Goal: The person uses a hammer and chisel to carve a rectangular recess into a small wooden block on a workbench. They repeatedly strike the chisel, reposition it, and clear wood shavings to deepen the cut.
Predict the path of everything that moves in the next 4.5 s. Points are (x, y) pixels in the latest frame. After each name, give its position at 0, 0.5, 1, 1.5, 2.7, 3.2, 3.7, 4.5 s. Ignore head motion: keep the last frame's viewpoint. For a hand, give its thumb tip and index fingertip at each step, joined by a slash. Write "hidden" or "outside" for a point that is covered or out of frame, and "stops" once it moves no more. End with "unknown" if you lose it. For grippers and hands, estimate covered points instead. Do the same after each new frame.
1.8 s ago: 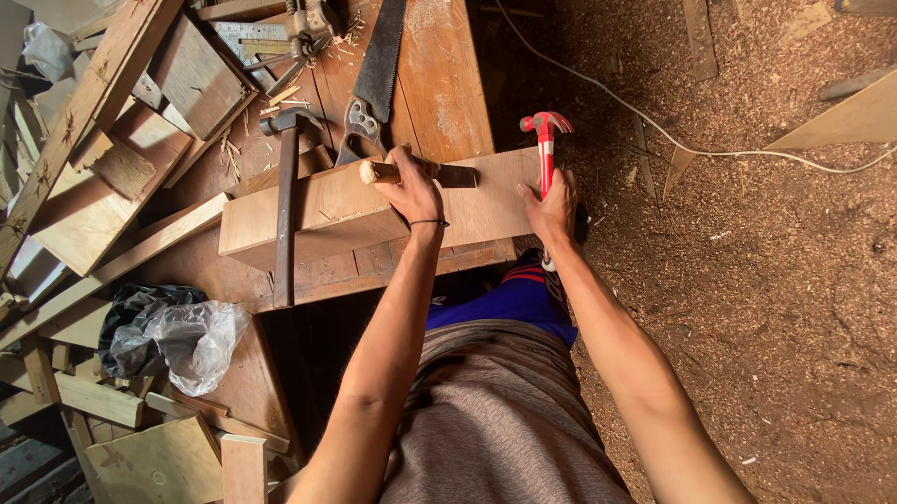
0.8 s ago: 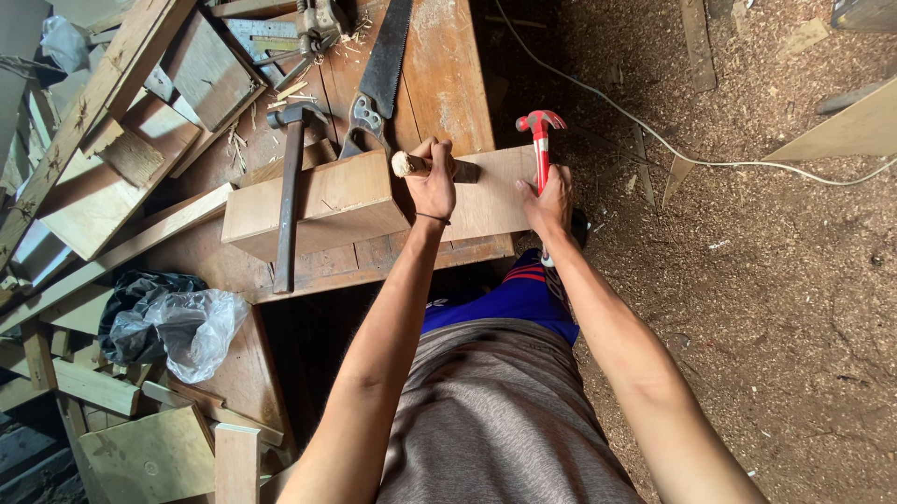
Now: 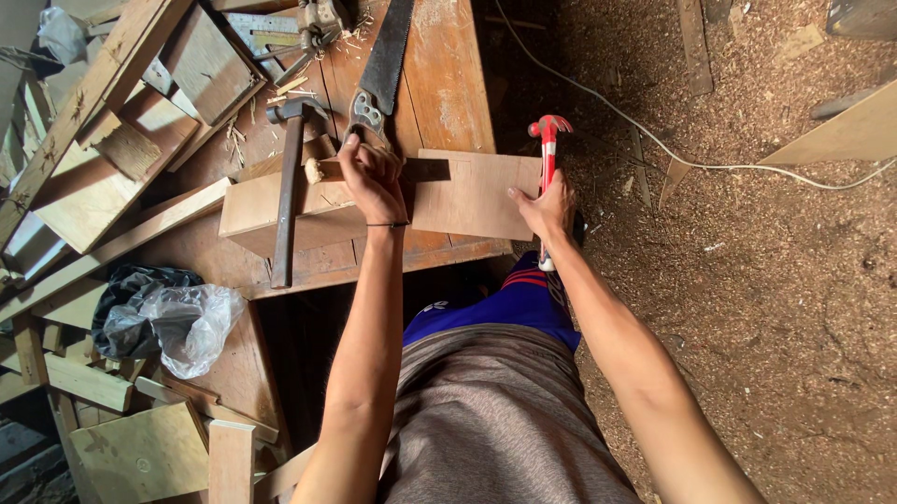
red claw hammer: (549, 153) (550, 141) (548, 175) (544, 162) (521, 154) (516, 155) (530, 140) (500, 105)
wooden-handled chisel: (376, 171) (353, 169) (349, 158) (391, 183) (485, 235) (490, 237) (551, 226) (557, 159)
small flat rectangular wooden board: (478, 195) (477, 194) (463, 179) (460, 181) stops
left hand: (350, 138)/(364, 172) (317, 139)/(337, 173) (314, 131)/(332, 163) (401, 173)/(385, 197) (506, 255)/(481, 180) (513, 256)/(480, 183) (462, 192)/(450, 168) (477, 186)/(449, 163)
right hand: (510, 191)/(542, 183) (516, 196)/(548, 170) (507, 204)/(540, 203) (511, 190)/(531, 199) (485, 196)/(505, 186) (485, 196)/(504, 187) (511, 185)/(529, 174) (508, 164)/(514, 131)

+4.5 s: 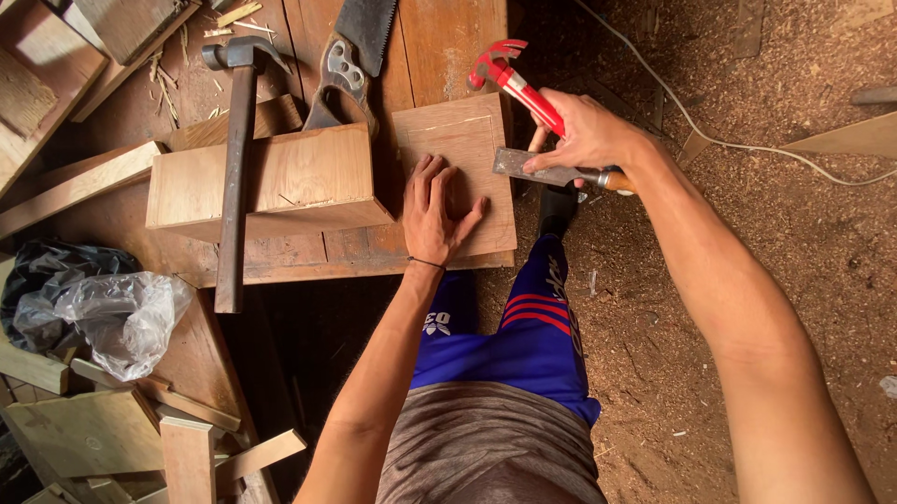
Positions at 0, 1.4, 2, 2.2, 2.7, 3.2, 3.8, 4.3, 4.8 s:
red claw hammer: (521, 91) (504, 99) (575, 158) (568, 161) (564, 162) (566, 164) (556, 159) stops
wooden-handled chisel: (586, 175) (547, 185) (524, 262) (513, 264) (506, 262) stops
left hand: (484, 199)/(451, 168) (488, 200)/(444, 165) (489, 243)/(488, 210) (495, 273)/(504, 248) (496, 280)/(498, 248) (503, 295)/(500, 254) (540, 313)/(529, 283) (539, 313)/(528, 287) (547, 311)/(535, 286)
right hand: (525, 172)/(536, 128) (495, 164)/(512, 130) (509, 198)/(543, 188) (499, 199)/(533, 191) (494, 196)/(529, 191) (498, 194)/(529, 194) (489, 189)/(521, 195) (489, 191)/(521, 189) (488, 192)/(522, 188)

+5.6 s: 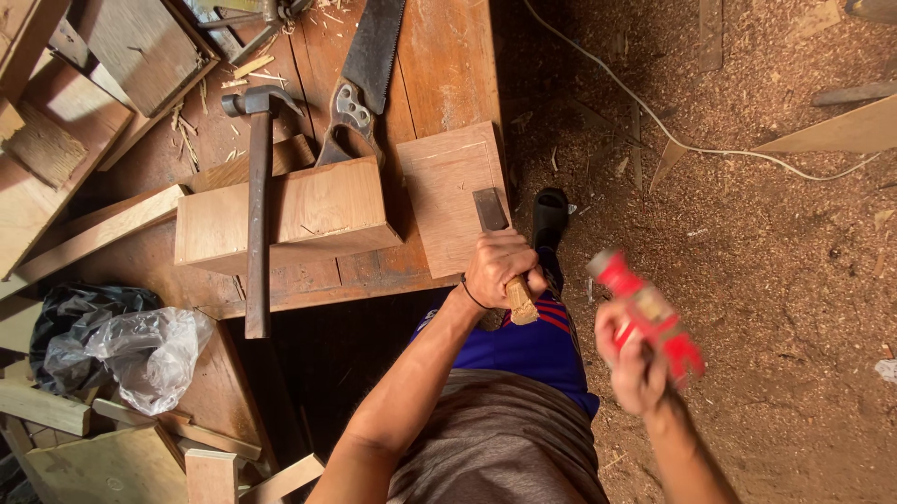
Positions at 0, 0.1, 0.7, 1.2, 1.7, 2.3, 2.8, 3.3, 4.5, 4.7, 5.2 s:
red claw hammer: (641, 319) (598, 342) (549, 341) (578, 354) (567, 353) (579, 380) (557, 333) (635, 427) (641, 417) (590, 341) (589, 309)
wooden-handled chisel: (505, 255) (505, 254) (508, 246) (512, 258) (515, 262) (512, 251) (512, 248) (513, 247) (519, 236) (518, 229) (520, 228)
left hand: (541, 271)/(521, 276) (544, 271)/(522, 275) (542, 263)/(515, 265) (557, 280)/(517, 267) (561, 276)/(517, 270) (558, 258)/(517, 261) (559, 258)/(517, 259) (558, 247)/(518, 253) (546, 223)/(521, 237) (543, 220)/(520, 237) (553, 220)/(525, 234)
right hand: (614, 340)/(605, 349) (602, 356)/(594, 375) (563, 362)/(560, 349) (567, 367)/(569, 360) (564, 367)/(571, 367) (568, 366)/(571, 362) (560, 370)/(559, 359) (578, 399)/(570, 386) (601, 383)/(596, 376) (580, 363)/(581, 343) (585, 354)/(579, 333)

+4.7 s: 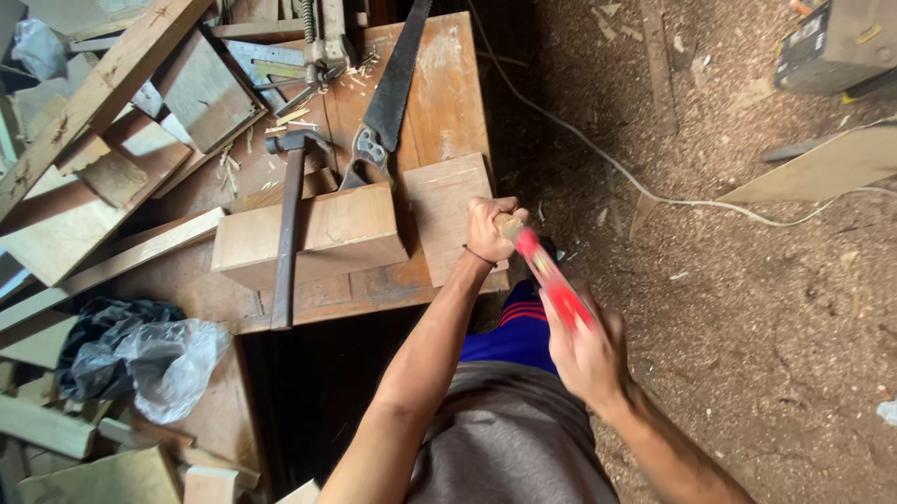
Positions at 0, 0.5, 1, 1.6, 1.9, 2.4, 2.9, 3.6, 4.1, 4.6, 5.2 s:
red claw hammer: (555, 284) (555, 264) (560, 245) (612, 266) (621, 257) (642, 235) (645, 217) (584, 178) (564, 187) (532, 203) (538, 191)
wooden-handled chisel: (499, 221) (500, 219) (499, 208) (496, 198) (495, 190) (497, 188) (498, 181) (491, 169) (480, 163) (479, 171) (487, 174)
left hand: (519, 212)/(501, 228) (526, 210)/(505, 225) (521, 204)/(510, 216) (518, 190)/(507, 200) (514, 185)/(499, 199) (518, 181)/(505, 192) (517, 175)/(505, 188) (524, 171)/(501, 182) (508, 154)/(514, 171) (513, 161)/(502, 180) (517, 167)/(505, 181)
right hand: (547, 302)/(549, 290) (554, 302)/(549, 290) (558, 281)/(554, 266) (573, 264)/(568, 253) (579, 253)/(579, 216) (583, 235)/(585, 244) (587, 225)/(589, 233) (570, 193)/(570, 164) (556, 202)/(555, 182) (541, 190)/(544, 172) (555, 203)/(553, 197)

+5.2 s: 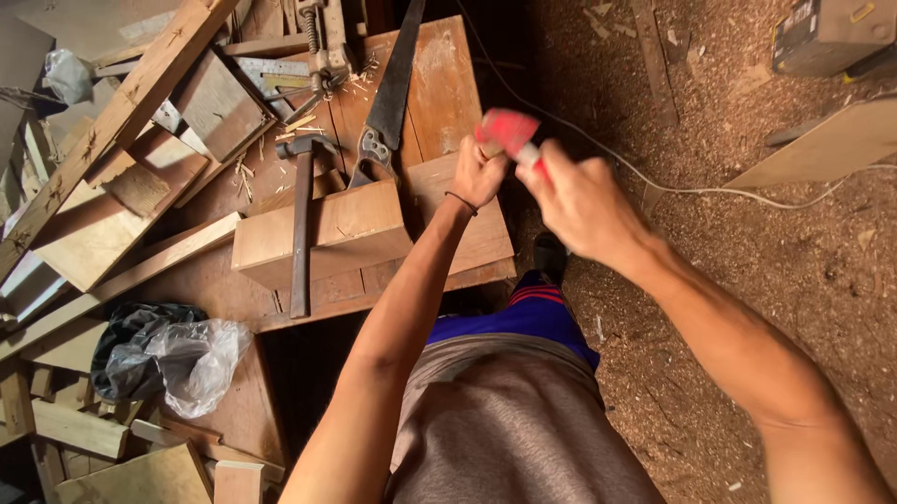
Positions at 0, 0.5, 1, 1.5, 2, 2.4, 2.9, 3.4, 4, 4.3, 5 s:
red claw hammer: (527, 153) (523, 154) (584, 115) (584, 109) (575, 116) (538, 146) (582, 109) (533, 146) (510, 169) stops
wooden-handled chisel: (484, 153) (479, 153) (481, 149) (482, 149) (479, 158) (480, 154) (483, 146) (466, 156) (419, 186) (423, 177) (411, 164)
small flat rectangular wooden board: (458, 213) (458, 213) (458, 213) (458, 213) (458, 213) (458, 213) (458, 213) (458, 213) (460, 198) stops
left hand: (511, 145)/(501, 159) (508, 141)/(498, 156) (508, 139)/(489, 160) (507, 142)/(485, 160) (508, 144)/(491, 158) (506, 145)/(493, 153) (511, 145)/(487, 162) (499, 141)/(477, 166) (416, 153)/(421, 178) (432, 144)/(429, 175) (427, 132)/(424, 165)
right hand: (543, 161)/(541, 158) (540, 153)/(547, 171) (547, 134)/(548, 150) (547, 134)/(551, 151) (554, 135)/(561, 150) (540, 157)/(554, 169) (559, 139)/(561, 137) (505, 183)/(528, 176) (487, 205)/(509, 191) stops

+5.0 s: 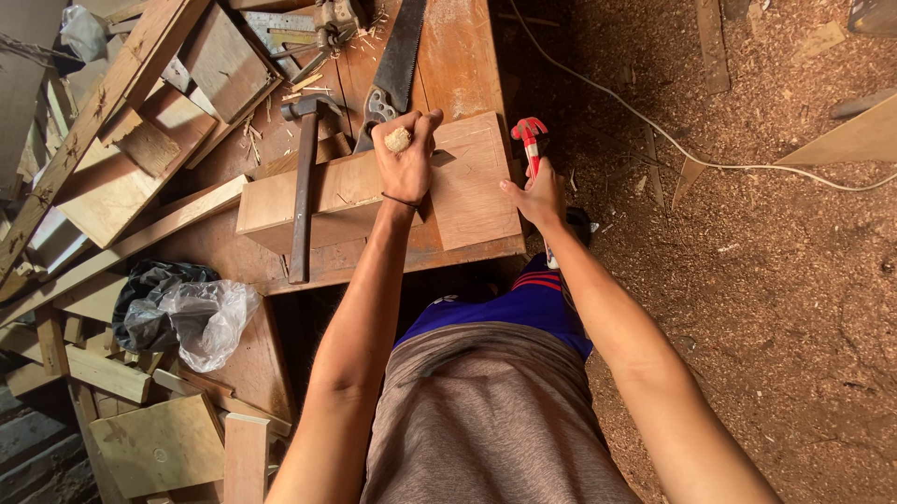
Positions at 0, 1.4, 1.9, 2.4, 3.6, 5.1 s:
red claw hammer: (531, 151) (534, 154) (533, 153) (530, 153) (529, 157) (541, 117)
wooden-handled chisel: (415, 147) (468, 142) (474, 141) (485, 138) (470, 128) (463, 141)
small flat rectangular wooden board: (472, 181) (469, 179) (468, 178) (467, 178) (466, 180) (460, 204)
left hand: (433, 111)/(429, 149) (503, 113)/(479, 152) (510, 114)/(488, 150) (518, 114)/(491, 144) (508, 112)/(477, 139) (499, 124)/(471, 156)
right hand: (501, 185)/(527, 175) (500, 182)/(528, 177) (498, 182)/(527, 177) (496, 182)/(526, 177) (497, 182)/(524, 179) (539, 128)/(540, 152)

